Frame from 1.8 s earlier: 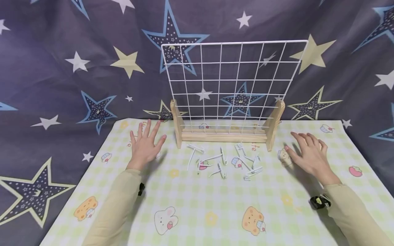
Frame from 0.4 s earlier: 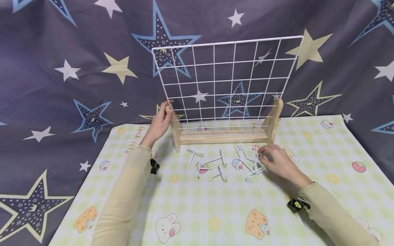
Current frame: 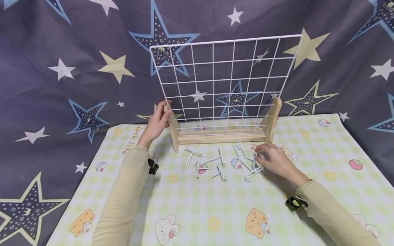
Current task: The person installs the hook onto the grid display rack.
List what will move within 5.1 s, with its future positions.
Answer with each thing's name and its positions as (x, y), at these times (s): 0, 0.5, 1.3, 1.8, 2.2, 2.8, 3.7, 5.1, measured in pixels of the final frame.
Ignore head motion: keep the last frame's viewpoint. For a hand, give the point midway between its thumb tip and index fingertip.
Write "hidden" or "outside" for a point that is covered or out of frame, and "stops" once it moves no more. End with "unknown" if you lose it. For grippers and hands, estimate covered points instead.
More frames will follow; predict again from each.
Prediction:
white metal hook: (254, 161) (252, 160) (256, 160) (259, 154) (257, 146) (257, 142) (259, 118) (283, 72)
right hand: (249, 154) (244, 156) (251, 158) (255, 151) (257, 144) (257, 142) (260, 117) (285, 70)

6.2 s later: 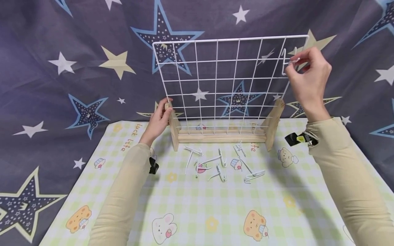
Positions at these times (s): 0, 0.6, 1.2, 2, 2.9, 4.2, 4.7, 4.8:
white metal hook: (289, 61) (286, 66) (287, 70) stops
right hand: (288, 60) (284, 65) (285, 70) (285, 76) (276, 103) (250, 167) (249, 174) (250, 176)

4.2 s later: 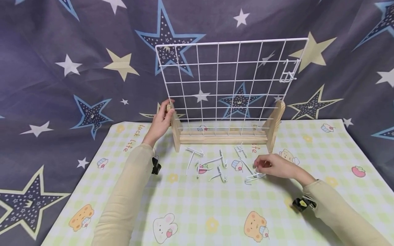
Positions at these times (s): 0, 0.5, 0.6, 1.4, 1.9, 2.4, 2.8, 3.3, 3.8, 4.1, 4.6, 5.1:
white metal hook: (254, 176) (254, 180) (254, 180) (261, 167) (261, 165) (261, 164) (260, 164) (262, 161) (262, 162) (261, 162) (261, 155) (265, 149)
right hand: (251, 167) (250, 174) (251, 176) (260, 166) (261, 166) (259, 168) (259, 168) (260, 166) (264, 163) (262, 163) (261, 158) (261, 153)

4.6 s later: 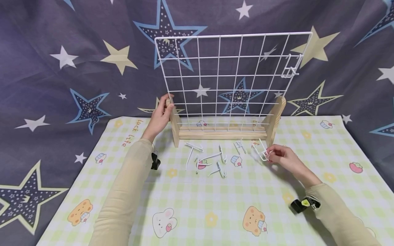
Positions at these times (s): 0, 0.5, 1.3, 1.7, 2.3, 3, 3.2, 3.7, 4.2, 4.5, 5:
white metal hook: (261, 152) (265, 146) (267, 135) (267, 131) (267, 123) (264, 113) (263, 111) (258, 110) (256, 114) stops
right hand: (261, 154) (260, 150) (261, 139) (261, 135) (262, 128) (260, 118) (258, 116) (254, 114) (252, 120) (251, 120) (245, 133)

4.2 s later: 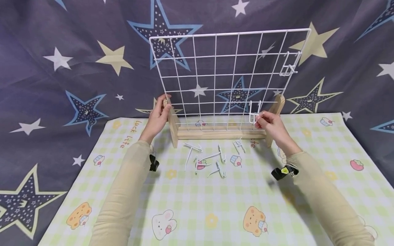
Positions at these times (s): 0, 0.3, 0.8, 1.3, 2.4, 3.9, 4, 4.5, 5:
white metal hook: (239, 146) (239, 146) (239, 146) (239, 146) (237, 147) (237, 147) (237, 148) (233, 154) (233, 157)
right hand: (251, 119) (250, 119) (244, 132) (242, 139) (235, 148) (233, 143) (233, 142) (231, 148) (228, 152)

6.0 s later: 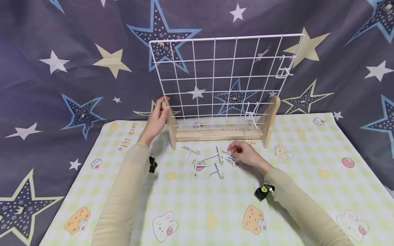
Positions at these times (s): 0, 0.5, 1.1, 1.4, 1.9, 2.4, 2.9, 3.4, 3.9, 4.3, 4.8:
white metal hook: (230, 156) (232, 153) (231, 146) (227, 139) (222, 132) (222, 124) (231, 113) (237, 102) (238, 95) stops
right hand: (225, 152) (227, 148) (228, 142) (226, 137) (221, 131) (222, 123) (230, 112) (236, 101) (236, 95) stops

